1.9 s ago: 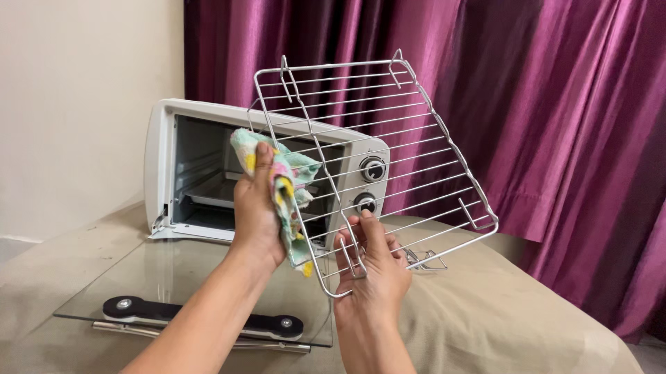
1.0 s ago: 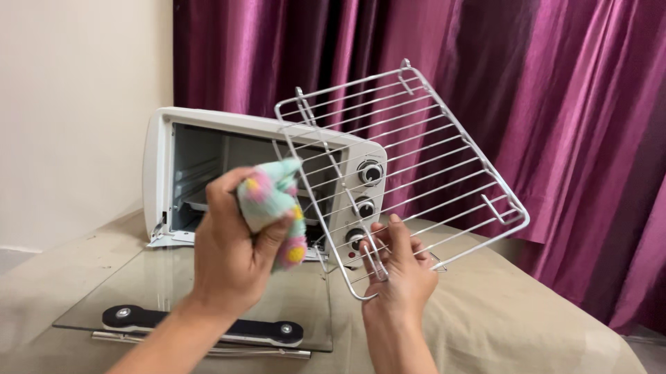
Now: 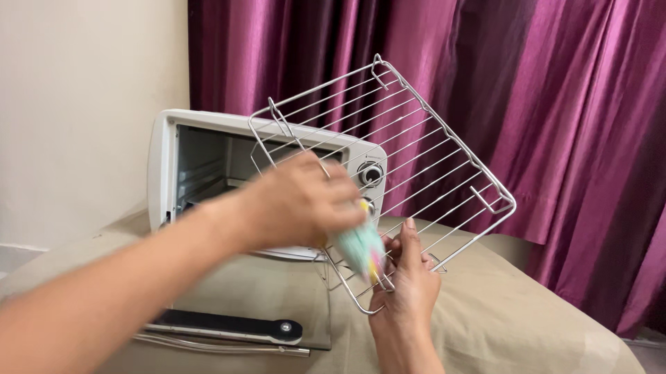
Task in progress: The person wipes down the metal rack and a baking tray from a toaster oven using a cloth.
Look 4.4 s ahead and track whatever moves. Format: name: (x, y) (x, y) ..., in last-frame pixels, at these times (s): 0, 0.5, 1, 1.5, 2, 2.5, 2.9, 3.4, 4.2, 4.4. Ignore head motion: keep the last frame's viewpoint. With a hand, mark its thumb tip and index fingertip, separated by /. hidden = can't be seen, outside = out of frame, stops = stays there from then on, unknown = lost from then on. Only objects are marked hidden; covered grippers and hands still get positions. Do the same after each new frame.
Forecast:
metal wire oven rack: (382, 177) (367, 177) (346, 174) (348, 175) (351, 177) (355, 180) (369, 180) (344, 179) (369, 202) (369, 198)
mint green floral cloth: (354, 235) (355, 244) (335, 253) (332, 244) (319, 225) (290, 201) (266, 183) (318, 241) (297, 219) (281, 198)
left hand: (339, 230)/(357, 217) (356, 245)/(355, 245) (361, 299)/(346, 262) (397, 310)/(382, 253) (373, 291)/(351, 258) (350, 259)/(324, 234) (329, 240)/(297, 217) (380, 311)/(351, 273) (350, 282)/(323, 251) (347, 260)/(313, 230)
right hand: (415, 221)/(405, 237) (406, 222)/(392, 237) (392, 229)/(381, 252) (397, 223)/(387, 235) (402, 221)/(391, 238) (407, 223)/(396, 244) (421, 228)/(407, 247) (405, 231)/(395, 255) (421, 248)/(407, 267) (417, 245)/(404, 262)

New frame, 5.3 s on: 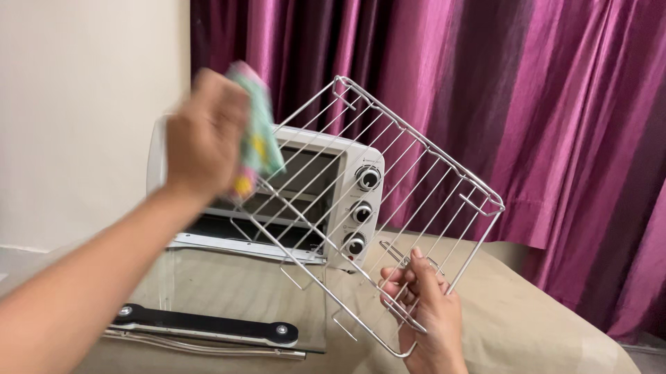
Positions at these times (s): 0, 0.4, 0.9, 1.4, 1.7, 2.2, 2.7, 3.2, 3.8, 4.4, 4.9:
metal wire oven rack: (368, 206) (330, 186) (348, 200) (351, 195) (345, 192) (293, 177) (268, 185) (269, 207) (276, 212) (314, 215) (331, 216)
mint green floral cloth: (253, 130) (319, 263) (229, 172) (257, 177) (253, 144) (234, 147) (338, 106) (320, 130) (270, 151) (235, 129) (242, 154)
left hand: (243, 92)/(242, 115) (401, 335)/(383, 289) (303, 197)/(271, 196) (328, 215)/(293, 207) (274, 117)/(248, 130) (308, 190)/(315, 142) (355, 111)/(368, 53) (347, 100)/(331, 75) (310, 147)/(292, 122) (255, 115)/(251, 99) (259, 115)/(240, 122)
right hand: (423, 253)/(412, 276) (384, 233)/(381, 254) (395, 246)/(384, 269) (394, 242)/(384, 263) (387, 233)/(377, 255) (359, 210)/(346, 236) (344, 216)/(330, 245) (335, 223)/(325, 253) (350, 231)/(339, 260) (390, 236)/(379, 262) (400, 243)/(391, 268)

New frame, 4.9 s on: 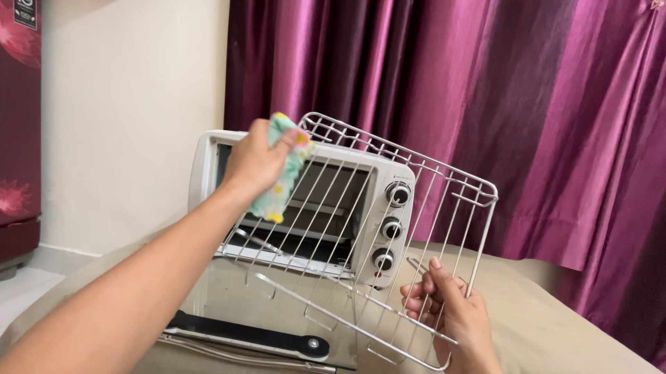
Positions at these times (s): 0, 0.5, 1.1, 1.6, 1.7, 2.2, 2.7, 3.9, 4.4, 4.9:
metal wire oven rack: (366, 231) (393, 222) (423, 178) (423, 153) (404, 148) (416, 224) (440, 242) (438, 249) (412, 216) (395, 233)
mint green floral cloth: (281, 168) (272, 196) (302, 208) (340, 263) (324, 248) (322, 186) (385, 256) (388, 309) (324, 225) (338, 165)
left hand: (299, 131)/(279, 138) (292, 166)/(296, 190) (289, 186)/(295, 182) (338, 214)/(342, 217) (318, 204)/(326, 208) (338, 159)/(341, 166) (392, 226)/(380, 230) (395, 270)/(385, 274) (344, 192)/(343, 190) (383, 154)/(363, 161)
right hand: (438, 261)/(429, 287) (465, 262)/(450, 282) (451, 245)/(424, 262) (426, 232)/(400, 234) (468, 245)/(441, 226) (434, 286)/(432, 288) (438, 293)/(424, 297) (435, 306)/(422, 311) (475, 295)/(427, 300) (436, 280)/(422, 300)

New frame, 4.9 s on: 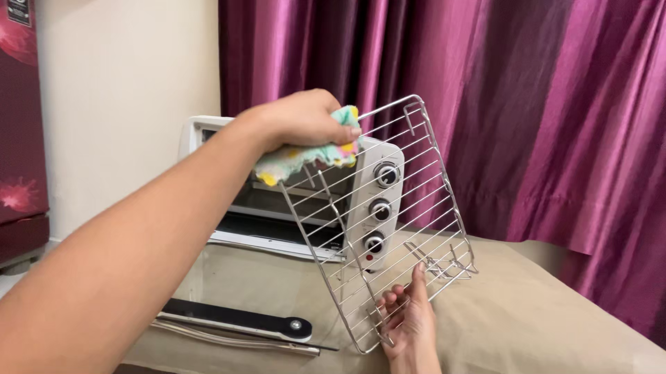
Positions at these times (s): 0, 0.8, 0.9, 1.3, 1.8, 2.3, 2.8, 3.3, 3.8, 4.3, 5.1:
metal wire oven rack: (380, 220) (414, 221) (418, 220) (421, 226) (426, 227) (425, 225) stops
mint green floral cloth: (312, 152) (366, 255) (369, 230) (377, 300) (363, 320) (347, 243) (316, 225) (321, 235) (336, 252) (328, 244) (379, 228)
left hand: (357, 138)/(339, 146) (368, 211)/(361, 218) (369, 180)/(360, 189) (378, 239)/(369, 234) (362, 316)/(368, 251) (356, 218)/(344, 197) (336, 192)/(331, 192) (346, 217)/(344, 208) (350, 215)/(351, 198) (358, 208)/(341, 194) (384, 216)/(376, 211)
right hand: (422, 266)/(408, 287) (437, 276)/(413, 298) (439, 279)/(416, 298) (440, 285)/(418, 299) (445, 278)/(419, 294) unknown

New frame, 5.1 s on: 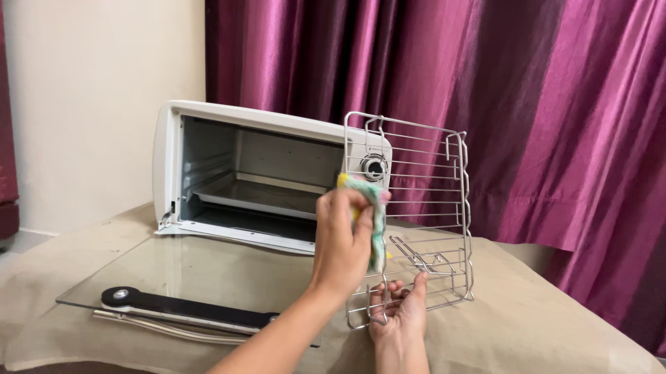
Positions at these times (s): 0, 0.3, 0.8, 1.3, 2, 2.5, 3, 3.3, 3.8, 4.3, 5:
metal wire oven rack: (409, 216) (407, 217) (410, 217) (410, 217) (412, 216) (409, 218) (407, 218) (408, 219) (408, 222) (399, 223) (396, 222)
mint green floral cloth: (366, 218) (364, 189) (366, 224) (368, 254) (369, 273) (367, 268) (355, 200) (367, 195) (365, 286) (367, 240) (362, 217)
left hand: (372, 206)/(364, 201) (361, 154)/(353, 157) (362, 189)/(358, 203) (372, 215)/(364, 230) (367, 235)/(363, 249) (361, 220)/(360, 240) (334, 150)/(345, 172) (357, 150)/(356, 166) (354, 245)/(355, 259) (391, 311)/(410, 280) (367, 248)/(378, 244)
right hand: (430, 274)/(406, 290) (430, 274)/(406, 290) (429, 275)/(404, 287) (430, 276)/(405, 287) (430, 275)/(404, 288) (431, 276)/(406, 288) (430, 276)/(405, 288) (430, 275)/(403, 288) (430, 275)/(405, 288) (427, 274)/(399, 276) (432, 271)/(403, 284)

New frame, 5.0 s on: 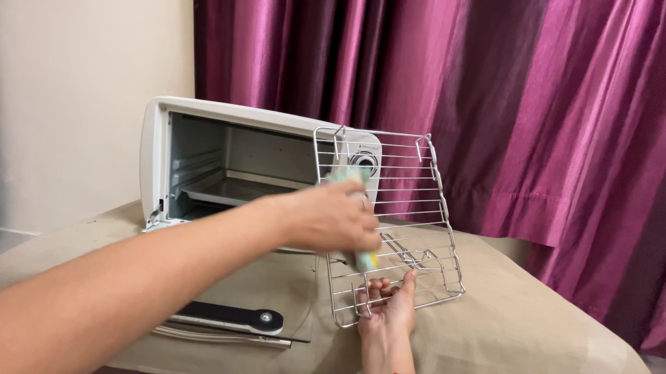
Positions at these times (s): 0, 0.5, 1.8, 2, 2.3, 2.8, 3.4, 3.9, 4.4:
metal wire oven rack: (386, 220) (391, 218) (385, 221) (382, 219) (381, 220) (390, 223) (405, 210) (402, 156) (366, 181)
mint green floral cloth: (352, 216) (356, 237) (344, 237) (324, 163) (326, 149) (320, 155) (274, 171) (316, 205) (287, 163)
left hand: (356, 246)/(367, 243) (359, 273)/(362, 272) (355, 278)/(359, 276) (332, 204)/(340, 199) (315, 139)/(341, 123) (315, 158)/(307, 128) (276, 167)/(279, 172) (307, 189)/(311, 177) (279, 133)/(280, 133)
right hand: (422, 269)/(393, 282) (420, 274)/(393, 286) (420, 273)/(397, 292) (417, 271)/(395, 291) (415, 271)/(394, 291) (418, 275)/(392, 294) (429, 269)/(403, 293) (439, 250)/(406, 263) (417, 250)/(428, 233)

